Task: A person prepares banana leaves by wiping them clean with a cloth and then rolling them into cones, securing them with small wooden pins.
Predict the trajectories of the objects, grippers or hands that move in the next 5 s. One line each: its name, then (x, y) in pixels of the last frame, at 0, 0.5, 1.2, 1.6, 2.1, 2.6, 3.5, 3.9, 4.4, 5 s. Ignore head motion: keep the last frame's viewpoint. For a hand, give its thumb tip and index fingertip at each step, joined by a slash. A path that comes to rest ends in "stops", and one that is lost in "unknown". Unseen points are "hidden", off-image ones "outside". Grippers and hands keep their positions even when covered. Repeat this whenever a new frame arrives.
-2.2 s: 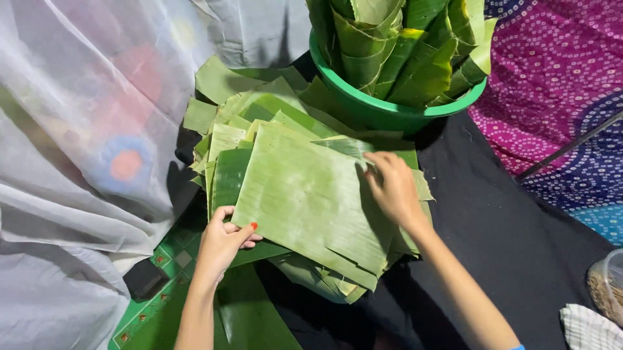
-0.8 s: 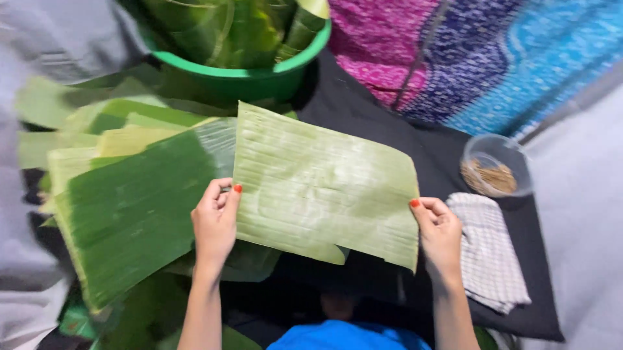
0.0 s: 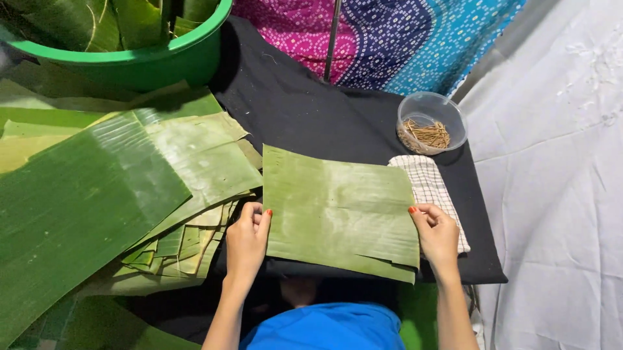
rectangular banana leaf sheet: (339, 212) (338, 211) (339, 207) (337, 204) (336, 198) (339, 195) (325, 194) (335, 195) (326, 190) (324, 192)
narrow banana leaf strip: hidden hidden hidden hidden hidden (321, 255) (381, 194) (206, 148) (165, 193) (165, 193)
left hand: (269, 213)/(263, 214) (276, 215)/(266, 201) (357, 229)/(361, 202) (349, 209)/(346, 181) (351, 208)/(348, 178) (353, 206)/(350, 176) (294, 207)/(280, 187) (305, 214)/(294, 213) (296, 206)/(291, 187) (267, 203)/(258, 173)
right hand: (411, 210)/(410, 209) (411, 211)/(414, 210) (379, 271)/(379, 249) (386, 267)/(379, 248) (363, 253)/(356, 232) (357, 276)/(348, 270) (383, 196)/(382, 180) (246, 170)/(231, 163) (347, 176)/(342, 164) (374, 188)/(377, 176)

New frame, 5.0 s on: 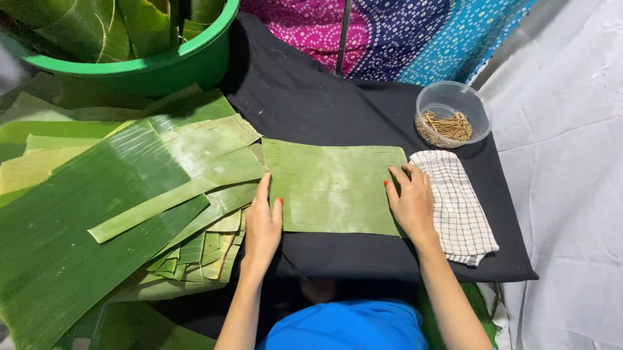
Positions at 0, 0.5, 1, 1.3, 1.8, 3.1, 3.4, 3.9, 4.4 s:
rectangular banana leaf sheet: (336, 189) (343, 197) (337, 198) (340, 196) (344, 198) (343, 198) (366, 200) (330, 200) (370, 199)
white checkered cloth: (458, 206) (458, 206) (458, 206) (458, 206) (458, 206) (401, 211) (323, 209) (359, 195) (330, 201)
left hand: (279, 202)/(268, 172) (274, 210)/(291, 194) (265, 213)/(275, 194) (259, 212)/(269, 194) (263, 210)/(274, 202) (278, 216)/(276, 196) stops
right hand: (387, 182)/(390, 169) (398, 184)/(410, 168) (402, 199)/(411, 191) (412, 195)/(413, 197) (416, 195)/(419, 187) (404, 195)/(402, 194) (300, 204)/(303, 181) (345, 184)/(347, 161) (309, 191)/(317, 167)

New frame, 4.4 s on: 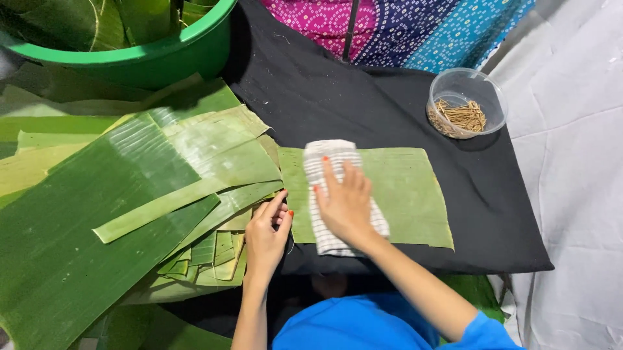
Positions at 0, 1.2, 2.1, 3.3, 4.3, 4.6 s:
rectangular banana leaf sheet: (382, 194) (357, 198) (391, 219) (362, 209) (367, 204) (357, 209)
white checkered cloth: (341, 197) (483, 206) (471, 200) (445, 209) (367, 201) (411, 207)
left hand: (289, 215)/(287, 194) (279, 217)/(291, 200) (289, 224)/(293, 221) (297, 205)/(293, 181) (298, 197)/(279, 170) (297, 197)/(278, 171)
right hand: (317, 187)/(324, 162) (444, 202)/(440, 193) (478, 219)/(464, 211) (449, 194)/(447, 186) (336, 189)/(343, 162) (379, 193)/(390, 167)

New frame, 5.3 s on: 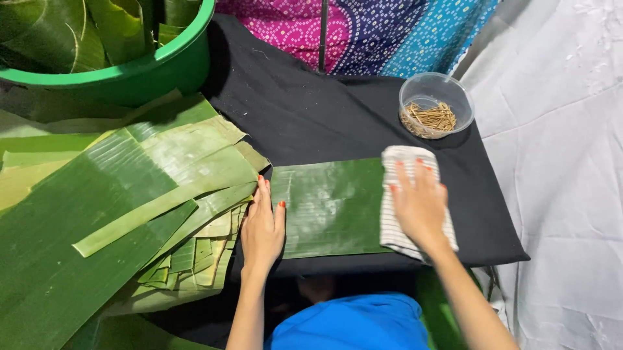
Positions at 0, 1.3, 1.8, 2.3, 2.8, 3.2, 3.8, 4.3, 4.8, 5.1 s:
rectangular banana leaf sheet: (346, 207) (359, 199) (335, 199) (337, 187) (351, 194) (365, 199) (375, 210) (377, 209) (375, 201) (375, 218)
white checkered cloth: (415, 202) (462, 229) stops
left hand: (281, 204)/(261, 177) (270, 221)/(278, 232) (297, 250)/(306, 240) (306, 241)/(312, 230) (339, 250)/(339, 251) (377, 271)/(387, 256) (295, 236)/(304, 224) (288, 226)/(299, 215) (297, 224)/(309, 218) (314, 229)/(312, 229)
right hand: (393, 187)/(398, 165) (428, 180)/(438, 176) (423, 199)/(417, 184) (365, 251)/(358, 242) (423, 204)/(413, 192) (425, 229)/(425, 201) (443, 216)/(433, 194) (441, 214)/(431, 192) (440, 209)/(432, 187) (436, 218)/(427, 192)

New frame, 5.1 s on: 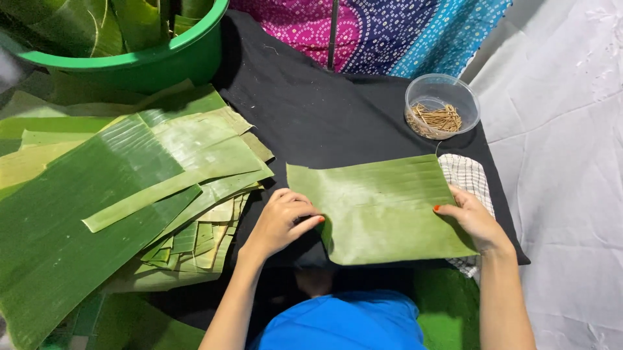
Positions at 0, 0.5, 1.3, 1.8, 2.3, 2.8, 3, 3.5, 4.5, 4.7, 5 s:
rectangular banana leaf sheet: (380, 210) (343, 205) (336, 198) (334, 190) (340, 195) (359, 186) (351, 191) (353, 171) (347, 178) (338, 175) (334, 181)
left hand: (318, 218)/(317, 218) (312, 196)/(313, 204) (324, 199)/(323, 193) (319, 224)/(322, 206) (320, 226)/(322, 215) (336, 232)/(340, 215) (342, 219)/(350, 213) (339, 213)/(342, 195) (313, 204)/(322, 208) (322, 206)/(324, 206) (329, 210)/(331, 202)
right hand: (440, 212)/(432, 186) (414, 243)/(386, 205) (354, 244)/(365, 172) (361, 196)/(359, 180) (355, 209)/(359, 202) (355, 204)/(356, 187) (351, 208)/(356, 197) (343, 209)/(344, 203) (350, 238)/(366, 240) (349, 226)/(361, 232) (351, 216)/(350, 199)

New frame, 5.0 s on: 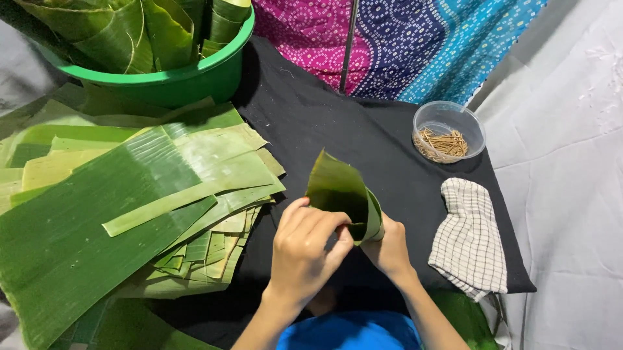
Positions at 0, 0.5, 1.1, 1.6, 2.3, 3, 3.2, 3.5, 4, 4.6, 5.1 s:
rectangular banana leaf sheet: (347, 200) (354, 194) (355, 188) (348, 204) (313, 188) (369, 171) (403, 157) (404, 147) (409, 130) (401, 123) (408, 122)
left hand: (342, 228)/(345, 221) (340, 224)/(337, 223) (359, 233)/(359, 216) (352, 230)/(348, 225) (356, 229)/(360, 216) (377, 226)/(386, 204) (406, 211)/(413, 181) (409, 182)/(414, 167) (419, 160)/(419, 152) (409, 151)/(414, 144) (412, 149)/(417, 142)
right hand: (360, 235)/(360, 219) (361, 255)/(358, 228) (355, 235)/(361, 227) (346, 238)/(351, 234) (339, 253)/(337, 227) (375, 233)/(372, 202) (402, 219)/(401, 193) (422, 204)/(414, 201) (470, 140)/(463, 135) (456, 146)/(452, 144) (445, 154)/(446, 158)

